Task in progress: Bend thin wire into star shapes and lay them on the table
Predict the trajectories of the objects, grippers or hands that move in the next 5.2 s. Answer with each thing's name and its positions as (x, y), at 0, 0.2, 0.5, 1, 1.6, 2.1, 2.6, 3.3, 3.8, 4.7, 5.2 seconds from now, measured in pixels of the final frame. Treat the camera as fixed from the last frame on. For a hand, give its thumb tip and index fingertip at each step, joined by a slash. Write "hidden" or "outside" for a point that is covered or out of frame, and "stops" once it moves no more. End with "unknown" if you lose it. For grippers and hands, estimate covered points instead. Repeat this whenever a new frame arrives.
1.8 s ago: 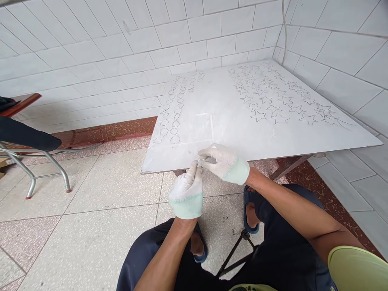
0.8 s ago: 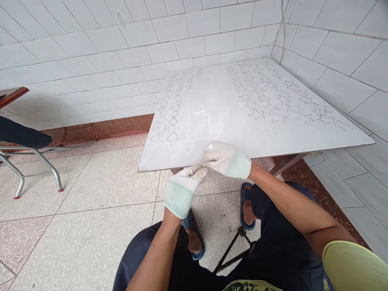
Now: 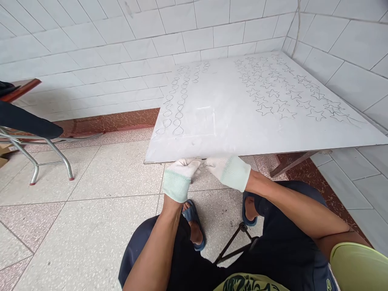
thin metal wire: (202, 162) (203, 166) (203, 169) (205, 170) (204, 169) (203, 169) (205, 169) (204, 166) (205, 165) (204, 162) (201, 159)
left hand: (199, 160)/(200, 164) (199, 163)/(197, 166) (198, 165)/(198, 169) (204, 173)/(198, 179) (194, 161)/(199, 170) (198, 167)/(201, 172) (204, 167)/(202, 177) (198, 166)/(198, 173) (200, 167)/(198, 172) (203, 164)/(201, 166) (200, 160)/(198, 162)
right hand: (205, 166)/(207, 173) (208, 166)/(214, 175) (208, 167)/(212, 174) (207, 167)/(215, 175) (211, 167)/(216, 172) (211, 167)/(216, 169) (211, 165)/(215, 169) (209, 163)/(212, 165) (208, 164)/(211, 167) (207, 156)/(210, 165) (202, 158)/(203, 164)

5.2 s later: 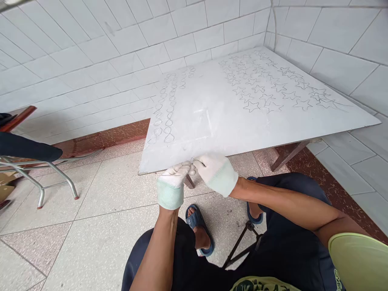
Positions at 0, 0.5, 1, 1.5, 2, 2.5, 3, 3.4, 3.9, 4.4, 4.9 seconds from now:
left hand: (190, 165)/(190, 167) (189, 163)/(189, 166) (185, 166)/(180, 174) (181, 165)/(183, 162) (187, 164)/(188, 167) (188, 164)/(190, 172) (192, 165)/(193, 170) (172, 160)/(184, 160) (191, 169)/(192, 176) (190, 166)/(192, 171) (192, 166)/(192, 174)
right hand: (194, 163)/(196, 168) (198, 158)/(196, 169) (192, 164)/(194, 168) (196, 160)/(199, 169) (189, 171)/(197, 171) (193, 169)/(193, 175) (196, 170)/(198, 174) (199, 162)/(198, 166) (201, 165)/(200, 168) (200, 168)/(199, 170) (198, 170)/(200, 171)

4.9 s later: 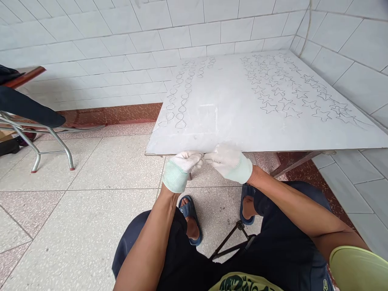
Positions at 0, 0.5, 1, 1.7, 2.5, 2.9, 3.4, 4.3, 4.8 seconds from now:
thin metal wire: (203, 158) (203, 155) (204, 157) (210, 162) (207, 159) (205, 162) (208, 168) (207, 161) (210, 159)
left hand: (202, 155)/(200, 164) (197, 152)/(198, 162) (200, 154)/(204, 168) (214, 164)/(209, 173) (208, 159)/(207, 169) (209, 164)/(203, 173) (211, 170)/(204, 177) (209, 160)/(209, 168) (190, 146)/(199, 157)
right hand: (206, 161)/(207, 163) (211, 155)/(211, 159) (216, 160)/(213, 160) (208, 157)/(206, 161) (209, 157)/(210, 166) (208, 159)/(206, 165) (211, 165)/(217, 173) (212, 158)/(212, 165) (218, 159)/(224, 168)

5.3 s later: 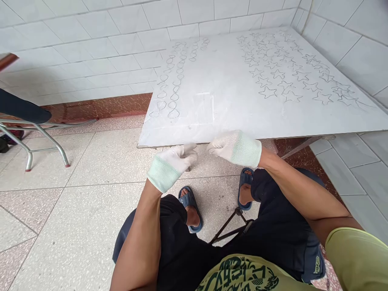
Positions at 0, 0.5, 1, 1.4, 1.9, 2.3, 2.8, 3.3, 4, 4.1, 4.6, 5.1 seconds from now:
left hand: (197, 154)/(198, 150) (198, 152)/(197, 161) (204, 158)/(203, 164) (210, 160)/(209, 165) (207, 157)/(206, 164) (209, 156)/(208, 158) (200, 151)/(201, 156) (202, 155)/(202, 155) (196, 150)/(194, 159) (197, 151)/(195, 159) (194, 146)/(195, 153) (187, 141)/(194, 152)
right hand: (211, 150)/(215, 158) (209, 147)/(213, 155) (204, 146)/(207, 154) (213, 154)/(212, 161) (210, 149)/(212, 157) (209, 147)/(204, 150) (212, 147)/(217, 153) (212, 154)/(219, 163) (204, 152)/(208, 164) (204, 153)/(209, 165) (203, 149)/(212, 158) (206, 152)/(207, 158)

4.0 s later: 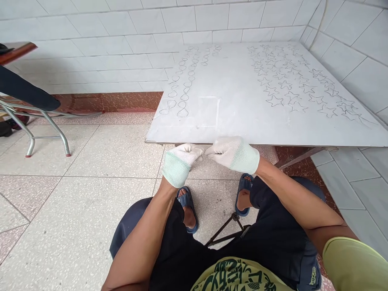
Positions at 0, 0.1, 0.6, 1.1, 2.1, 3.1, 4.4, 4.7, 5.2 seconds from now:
thin metal wire: (204, 154) (204, 154) (204, 149) (206, 148) (204, 148) (204, 150) (207, 144) (202, 140) (204, 140)
left hand: (202, 149)/(200, 157) (203, 150)/(201, 157) (201, 145)/(201, 152) (195, 139)/(200, 151) (198, 147)/(196, 152) (199, 148)/(199, 155) (205, 143)/(206, 146) (200, 141)/(201, 141) (199, 141)/(202, 141)
right hand: (211, 152)/(213, 164) (211, 152)/(214, 164) (209, 148)/(217, 159) (212, 151)/(212, 158) (212, 147)/(210, 151) (214, 151)/(216, 157) (207, 138)/(210, 147) (204, 138)/(203, 143) (202, 141)/(201, 148)

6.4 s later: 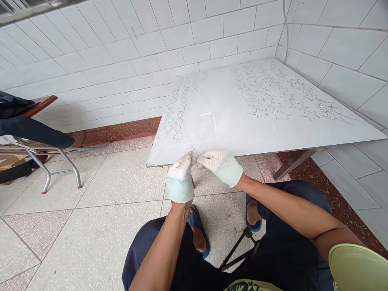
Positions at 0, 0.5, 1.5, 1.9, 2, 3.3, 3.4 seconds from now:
thin metal wire: (195, 159) (194, 163) (199, 164) (201, 162) (202, 162) (196, 171) (196, 171)
left hand: (189, 155)/(191, 157) (186, 157)/(189, 159) (197, 164)/(198, 165) (199, 161)/(199, 162) (199, 161)/(199, 162) (193, 163)/(191, 174) (194, 165)/(190, 175)
right hand: (198, 159)/(196, 166) (199, 161)/(199, 169) (200, 158)/(198, 163) (204, 158)/(201, 163) (204, 158)/(200, 163) (201, 168)/(200, 175) (201, 169)/(201, 176)

